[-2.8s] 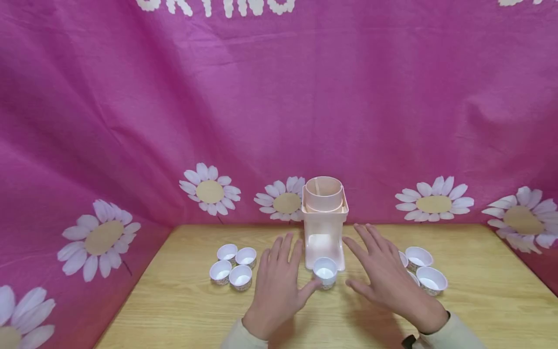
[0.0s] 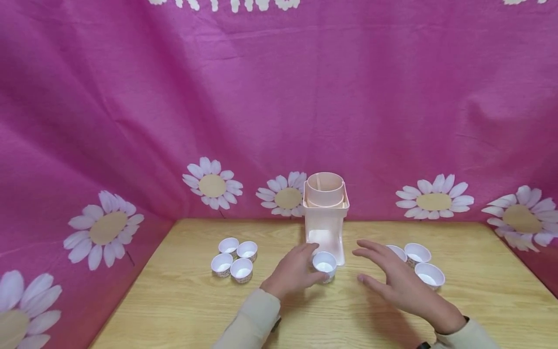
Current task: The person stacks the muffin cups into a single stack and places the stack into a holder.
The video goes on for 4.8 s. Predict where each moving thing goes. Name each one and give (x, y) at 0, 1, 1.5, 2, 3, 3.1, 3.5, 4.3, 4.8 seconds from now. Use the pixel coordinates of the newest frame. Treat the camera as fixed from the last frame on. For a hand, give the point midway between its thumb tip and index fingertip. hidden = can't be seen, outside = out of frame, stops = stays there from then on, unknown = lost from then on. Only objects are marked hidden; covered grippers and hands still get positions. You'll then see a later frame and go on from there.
left hand: (324, 256) (329, 263) stops
right hand: (354, 260) (367, 263) (372, 263) (383, 260) (414, 256) (417, 253) (426, 259) (427, 268) (425, 272)

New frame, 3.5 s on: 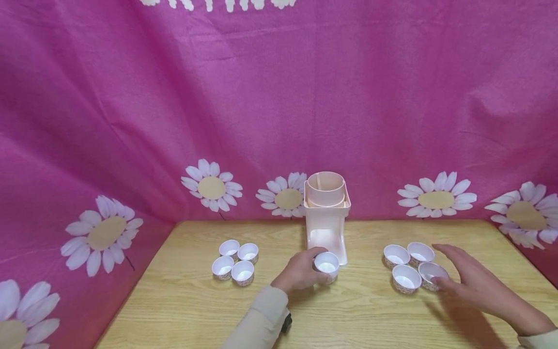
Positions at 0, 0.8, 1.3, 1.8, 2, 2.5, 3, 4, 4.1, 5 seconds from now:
white patterned muffin cup: (432, 276) (432, 276) (431, 276) (435, 278) (435, 278) (429, 261) (422, 244) (368, 248) (362, 250) (343, 252)
right hand: (429, 259) (431, 268) (428, 271) stops

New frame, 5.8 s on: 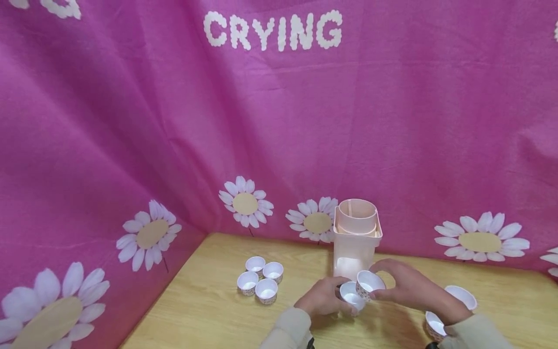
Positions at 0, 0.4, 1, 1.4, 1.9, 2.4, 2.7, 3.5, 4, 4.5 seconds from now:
white patterned muffin cup: (370, 285) (366, 282) (368, 283) (365, 279) (361, 285) (356, 287) (355, 289) (356, 293) stops
right hand: (368, 280) (364, 278) (364, 281) (363, 275) (359, 280) (356, 282) (355, 284) (358, 288) (354, 292) (355, 295)

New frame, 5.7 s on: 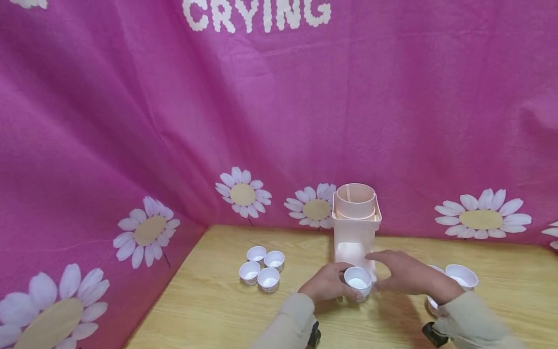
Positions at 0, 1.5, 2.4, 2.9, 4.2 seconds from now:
white patterned muffin cup: (461, 277) (461, 277) (460, 279) (459, 278) (460, 260)
right hand: (369, 267) (457, 266) (455, 272) (452, 272) (450, 256)

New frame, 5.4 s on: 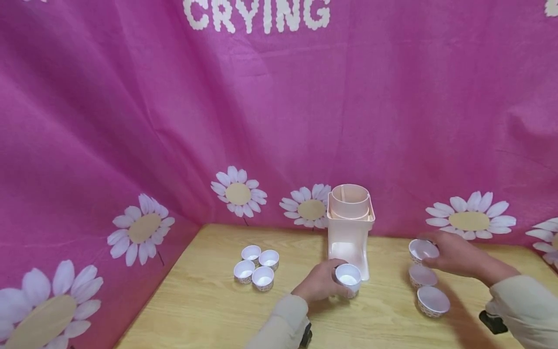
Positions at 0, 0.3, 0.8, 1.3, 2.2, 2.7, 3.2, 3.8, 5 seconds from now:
white patterned muffin cup: (423, 252) (416, 250) (402, 252) (382, 254) (353, 262) (350, 266) (350, 270) (349, 275) (349, 276)
right hand: (415, 247) (408, 246) (395, 247) (374, 248) (349, 261) (346, 264) (347, 266) (350, 259) (403, 257)

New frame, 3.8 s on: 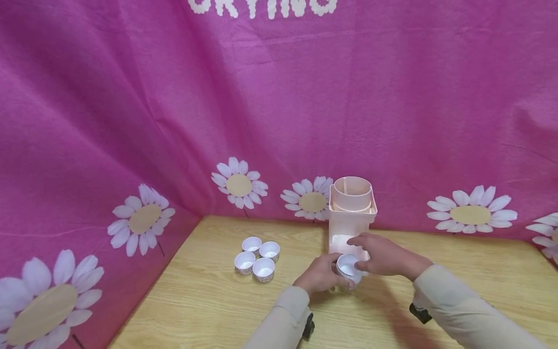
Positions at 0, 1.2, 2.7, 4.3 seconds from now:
right hand: (351, 252) (404, 250) (421, 285) (431, 281)

